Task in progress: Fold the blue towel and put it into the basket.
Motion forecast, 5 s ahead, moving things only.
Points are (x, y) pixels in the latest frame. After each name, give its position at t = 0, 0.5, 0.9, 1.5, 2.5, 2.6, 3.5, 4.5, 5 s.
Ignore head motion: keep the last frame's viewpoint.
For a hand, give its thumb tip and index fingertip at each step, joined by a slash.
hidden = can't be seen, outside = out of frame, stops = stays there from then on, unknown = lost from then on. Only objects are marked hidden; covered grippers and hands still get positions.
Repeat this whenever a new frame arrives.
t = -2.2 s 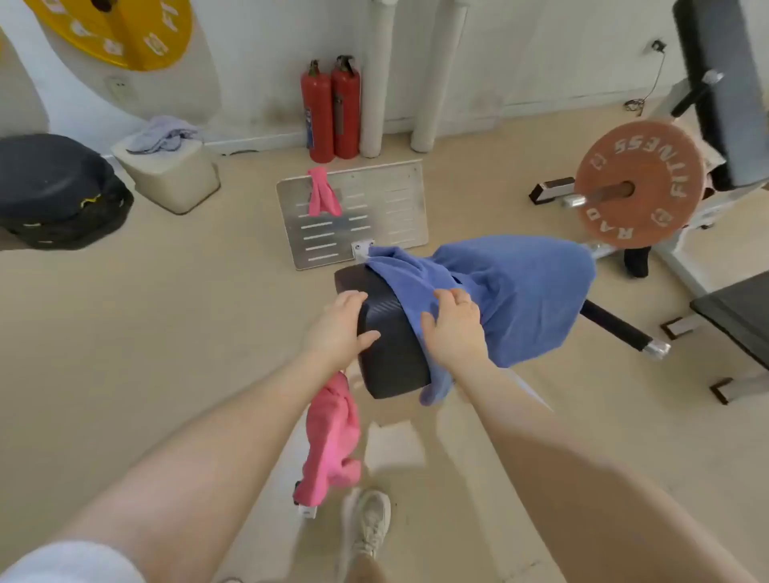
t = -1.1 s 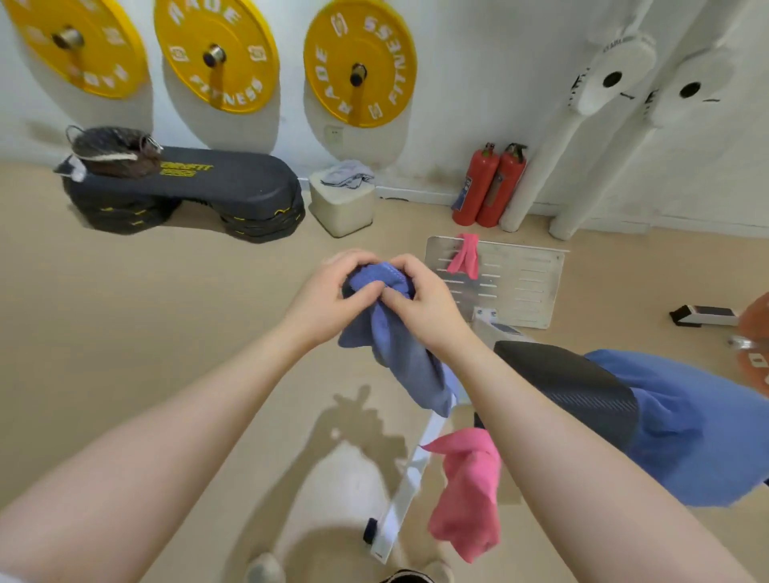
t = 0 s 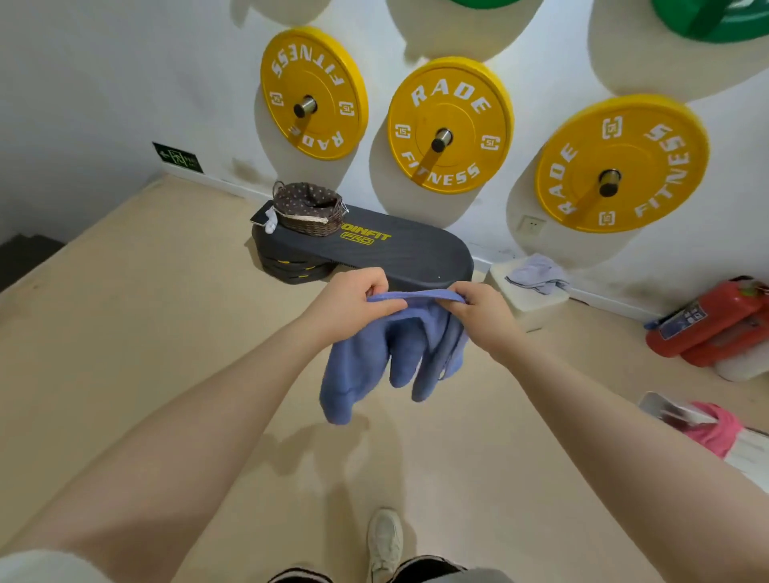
blue towel: (394, 343) (363, 216) (390, 173) (421, 202) (400, 254) (398, 253) (381, 246) (387, 242) (394, 242)
left hand: (400, 301)/(373, 301) (354, 167)/(340, 174) (374, 164)/(360, 159) (400, 183)/(392, 176) (376, 231)/(366, 231) (375, 228)/(369, 222) (357, 206)/(355, 208) (419, 244)/(422, 243) (421, 248)/(425, 239)
right hand: (442, 295)/(449, 312) (405, 189)/(403, 192) (436, 162)/(430, 167) (452, 193)/(448, 195) (436, 231)/(434, 233) (429, 229)/(430, 226) (388, 212)/(385, 214) (430, 260)/(440, 257) (465, 238)/(464, 244)

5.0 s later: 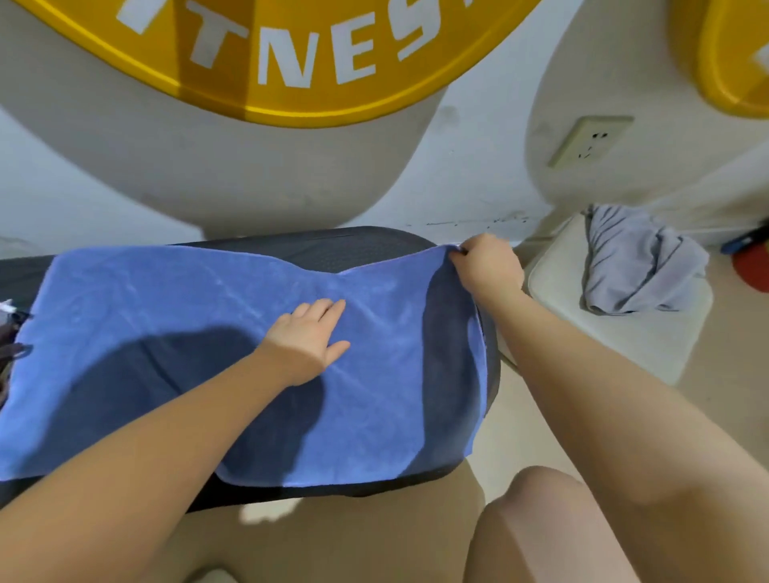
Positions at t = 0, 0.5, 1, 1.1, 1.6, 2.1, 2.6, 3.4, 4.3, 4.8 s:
blue towel: (252, 355) (261, 344) (291, 352) (298, 349) (300, 349) (258, 348) (192, 368) (141, 378) (147, 363) (146, 361)
left hand: (348, 333)/(344, 292) (356, 346)/(341, 313) (492, 434)/(470, 409) (499, 463)/(476, 414) (472, 364)/(466, 368) (410, 357)/(397, 380) (190, 400)/(202, 404) (30, 405)/(13, 451) (6, 439)/outside (4, 444)/outside
right hand: (461, 248)/(460, 264) (478, 259)/(490, 239) (483, 395)/(508, 400) (498, 398)/(514, 406) (511, 313)/(512, 295) (462, 282)/(462, 276) (283, 259)/(253, 231) (136, 248)/(130, 247) (77, 277)/(76, 272) (197, 393)/(220, 381)

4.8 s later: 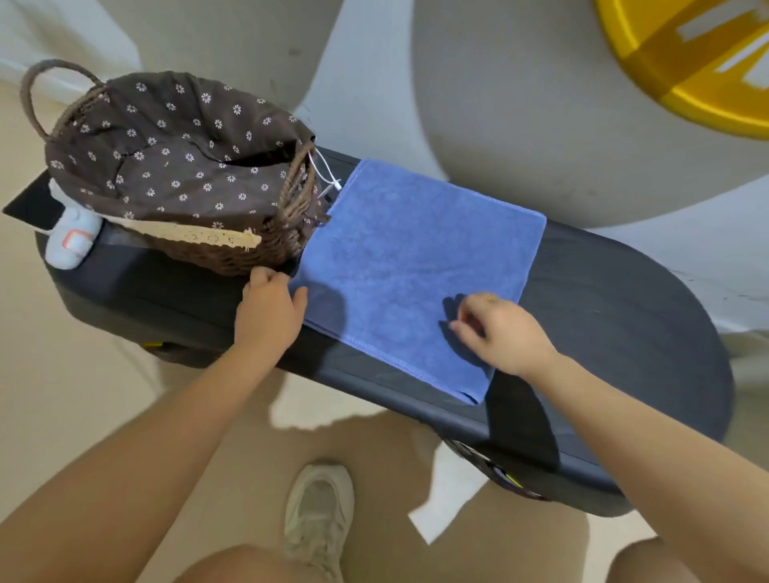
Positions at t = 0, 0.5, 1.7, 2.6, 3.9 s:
blue towel: (418, 274) (423, 272) (446, 323) (434, 374) (435, 353)
left hand: (300, 286)/(285, 288) (305, 279)/(289, 290) (327, 354)/(324, 367) (313, 394)/(305, 385) (342, 256)/(355, 230)
right hand: (451, 320)/(466, 319) (466, 381)/(449, 366) (546, 422)/(539, 416) (518, 407)/(521, 428) (552, 287)/(546, 282)

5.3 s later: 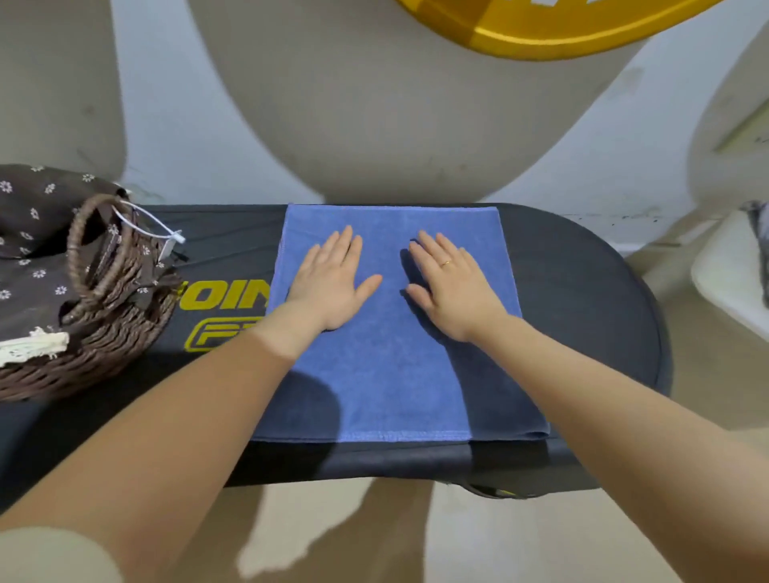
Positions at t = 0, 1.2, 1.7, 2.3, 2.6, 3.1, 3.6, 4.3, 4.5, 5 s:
blue towel: (394, 319) (393, 326) (395, 322) (389, 418) (394, 373) (403, 341) (400, 342) (399, 343) (397, 344) (389, 346)
left hand: (375, 274)/(358, 231) (337, 442)/(312, 407) (304, 394)/(308, 391) (270, 424)/(267, 424) (258, 332)/(272, 324) (283, 265)/(287, 276) (342, 290)/(331, 246) (367, 357)/(323, 288) (442, 374)/(413, 298) (458, 364)/(466, 304)
right hand: (411, 281)/(416, 239) (542, 396)/(538, 387) (544, 387)/(540, 379) (517, 439)/(525, 439) (530, 316)/(521, 340) (529, 283)/(526, 293) (495, 293)/(524, 282) (520, 353)/(541, 336) (519, 349)/(531, 343) (475, 327)/(489, 337)

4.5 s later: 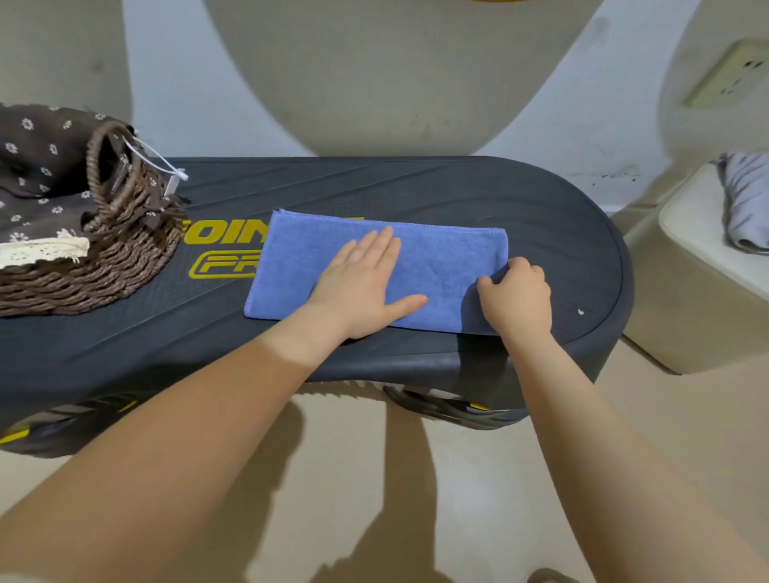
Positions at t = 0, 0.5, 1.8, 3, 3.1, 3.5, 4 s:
blue towel: (380, 272) (376, 265) (335, 263) (391, 258) (391, 260) (397, 260) (439, 233)
left hand: (419, 291)/(394, 229) (432, 282)/(441, 230) (290, 267)/(276, 276) (411, 323)/(410, 251) (404, 325)/(401, 265) (397, 322)/(390, 265) (414, 264)/(397, 229)
right hand: (490, 275)/(503, 273) (447, 247)/(459, 255) (349, 247)/(372, 225) (427, 223)/(446, 220) (439, 217)/(427, 210) (447, 269)/(405, 223) (414, 289)/(395, 215)

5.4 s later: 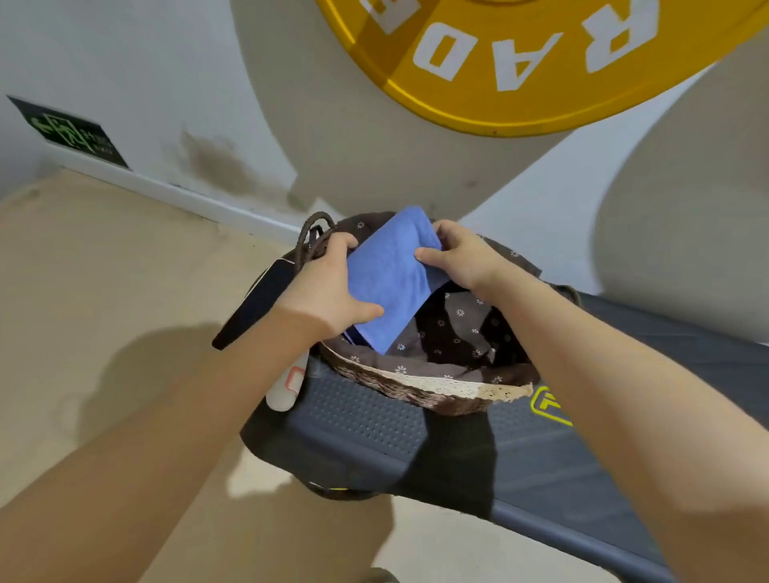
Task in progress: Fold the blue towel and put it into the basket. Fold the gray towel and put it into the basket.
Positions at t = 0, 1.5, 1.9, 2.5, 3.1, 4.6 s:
blue towel: (392, 274) (363, 277) stops
left hand: (379, 304)/(360, 247) (582, 301)/(573, 277) outside outside outside outside
right hand: (416, 250)/(417, 244) (613, 264)/(590, 258) outside outside outside outside

